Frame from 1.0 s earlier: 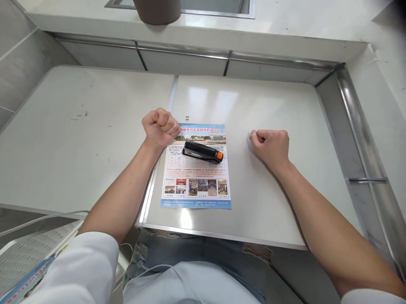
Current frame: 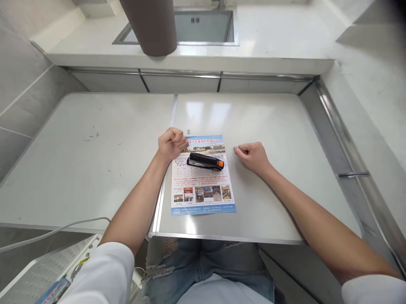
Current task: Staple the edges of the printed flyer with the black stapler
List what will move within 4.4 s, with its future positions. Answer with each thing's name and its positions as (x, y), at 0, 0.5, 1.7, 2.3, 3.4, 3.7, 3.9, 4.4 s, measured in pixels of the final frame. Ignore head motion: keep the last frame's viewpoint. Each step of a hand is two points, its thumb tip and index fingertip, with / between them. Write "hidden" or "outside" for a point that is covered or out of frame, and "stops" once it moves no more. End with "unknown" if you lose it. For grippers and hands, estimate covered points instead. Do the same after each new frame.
black stapler with orange button: (206, 161) (206, 161) (208, 168) (235, 170) (248, 172) (231, 174) (229, 171) (227, 170)
printed flyer with blue borders: (202, 175) (202, 175) (202, 175) (223, 177) (226, 183) stops
left hand: (178, 129)/(169, 140) (184, 136)/(175, 143) (188, 180)/(189, 164) (190, 183)/(202, 175) (219, 181)/(222, 168) (218, 182)/(219, 166) (215, 179)/(219, 170) (212, 178)/(212, 161)
right hand: (237, 149)/(252, 155) (234, 148)/(239, 157) (217, 175)/(215, 165) (244, 176)/(242, 164) (260, 178)/(256, 165) (244, 177)/(241, 165) (243, 172)/(237, 162) (245, 167)/(234, 159)

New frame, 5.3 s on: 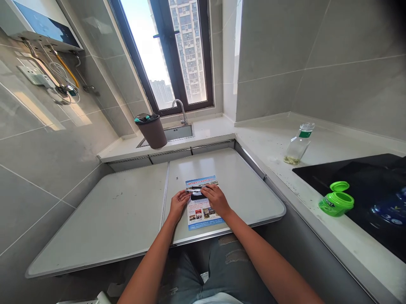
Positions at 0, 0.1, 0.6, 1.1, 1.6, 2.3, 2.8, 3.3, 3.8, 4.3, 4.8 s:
small strip of staples: (177, 178) (177, 178) (177, 178) (177, 178) (177, 178) (177, 178) (177, 178) (177, 178) (177, 178) (180, 184) (184, 191)
small strip of staples: hidden hidden hidden hidden (195, 203) (196, 204) (206, 189) (214, 177) (220, 166) stops
left hand: (190, 196)/(187, 190) (189, 195)/(187, 189) (188, 194)/(188, 190) (189, 194)/(191, 195) (198, 206)/(199, 204) (199, 210)/(200, 207) (192, 198)/(194, 207) (192, 197)/(194, 207) (191, 196)/(193, 205) (179, 181)/(180, 176) (184, 192)/(185, 189)
right hand: (209, 195)/(198, 192) (208, 195)/(198, 192) (208, 195)/(199, 191) (209, 194)/(205, 187) (199, 207)/(193, 202) (198, 206)/(197, 208) (205, 191)/(202, 193) (225, 167)/(223, 169) (226, 173)/(225, 173) (226, 182)/(226, 182) (225, 181)/(225, 183)

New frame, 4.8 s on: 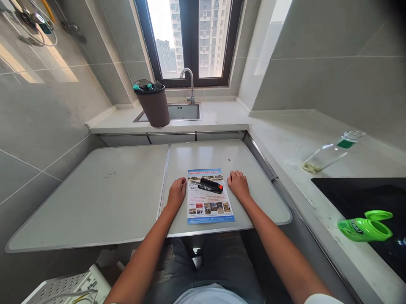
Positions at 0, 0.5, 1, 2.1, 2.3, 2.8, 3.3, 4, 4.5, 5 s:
black stapler with orange button: (211, 185) (209, 186) (210, 188) (208, 196) (209, 193) (240, 178) (232, 188) (227, 192) (223, 191) (222, 193)
printed flyer with blue borders: (208, 196) (208, 196) (208, 196) (208, 196) (208, 196) (210, 196) (202, 195) (200, 194) (200, 191) (196, 190)
left hand: (186, 183)/(188, 179) (191, 188)/(193, 181) (194, 191)/(195, 187) (198, 196)/(197, 194) (199, 194)/(196, 192) (196, 189)/(195, 179) (190, 186)/(193, 180) (194, 188)/(190, 179) (192, 185)/(190, 181) (187, 181)/(189, 180)
right hand: (232, 176)/(231, 178) (211, 190)/(207, 181) (212, 192)/(208, 185) (208, 200)/(203, 193) (209, 197)/(205, 189) (242, 178)/(241, 172) (236, 187)/(233, 181) (234, 191)/(229, 185) (230, 192)/(225, 186) (229, 193)/(224, 187)

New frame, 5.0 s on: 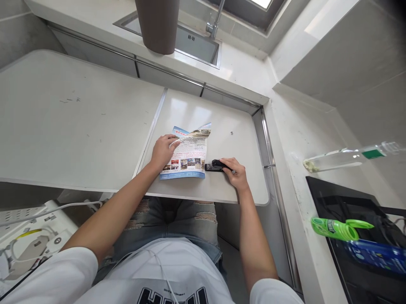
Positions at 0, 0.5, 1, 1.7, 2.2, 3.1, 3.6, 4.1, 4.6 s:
black stapler with orange button: (218, 166) (221, 161) (220, 161) (223, 162) (222, 161) (223, 162) (230, 158) (185, 157) (219, 161)
printed flyer with blue borders: (187, 155) (190, 158) (190, 161) (193, 161) (193, 161) (192, 162) (193, 164) (192, 164) (224, 168)
left hand: (179, 141)/(181, 141) (182, 145)/(183, 143) (187, 164)/(194, 161) (194, 174)/(200, 159) (195, 174)/(201, 160) (195, 174)/(200, 159) (194, 163)/(196, 152) (172, 141)/(175, 145) (107, 141)/(95, 134)
right hand: (223, 167)/(220, 160) (225, 163)/(221, 156) (223, 165)/(218, 157) (225, 164)/(220, 156) (225, 163)/(217, 155) (220, 167)/(210, 157) (233, 162)/(235, 154) (189, 162)/(188, 155) (221, 166)/(223, 158)

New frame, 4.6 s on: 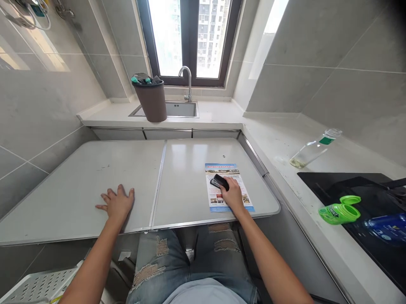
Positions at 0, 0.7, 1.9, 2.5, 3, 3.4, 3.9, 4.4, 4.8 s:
black stapler with orange button: (220, 182) (228, 184) (228, 184) (228, 184) (228, 184) (228, 184) (228, 184) (216, 182) (180, 190)
printed flyer with blue borders: (226, 187) (231, 186) (231, 186) (231, 186) (231, 186) (231, 186) (231, 186) (219, 185) (184, 192)
small strip of staples: (224, 156) (224, 156) (224, 156) (224, 156) (224, 156) (224, 156) (223, 159) (207, 160) (193, 162)
right hand: (222, 185)/(221, 178) (247, 177)/(247, 180) (245, 178)/(245, 179) (245, 177)/(245, 179) (245, 177)/(244, 179) (239, 171)/(239, 173) (223, 166)/(222, 159) (212, 166)/(211, 159) (177, 172)/(176, 164)

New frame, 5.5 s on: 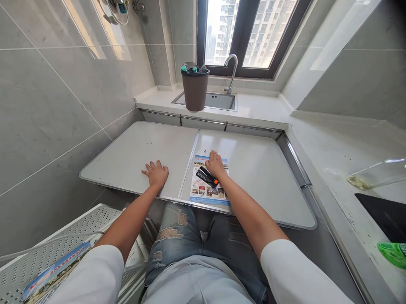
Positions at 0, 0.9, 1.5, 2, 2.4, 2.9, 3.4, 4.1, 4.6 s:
black stapler with orange button: (207, 177) (233, 181) (232, 178) (233, 173) (235, 173) (234, 171) (233, 172) (217, 168) (208, 170)
printed flyer with blue borders: (210, 179) (234, 184) stops
left hand: (163, 167)/(159, 162) (163, 166)/(159, 163) (163, 167)/(159, 163) (164, 166)/(159, 163) (177, 167)/(177, 164) (222, 175)/(223, 172) (222, 176)/(221, 170) (199, 159)/(204, 158) (195, 159)/(200, 155)
right hand: (208, 160)/(210, 153) (235, 159)/(233, 158) (234, 181)/(234, 177) (234, 176)/(233, 169) (243, 176)/(242, 173) (247, 175)/(245, 183) (245, 174)/(245, 178) (223, 172)/(216, 170) (214, 174)/(209, 175)

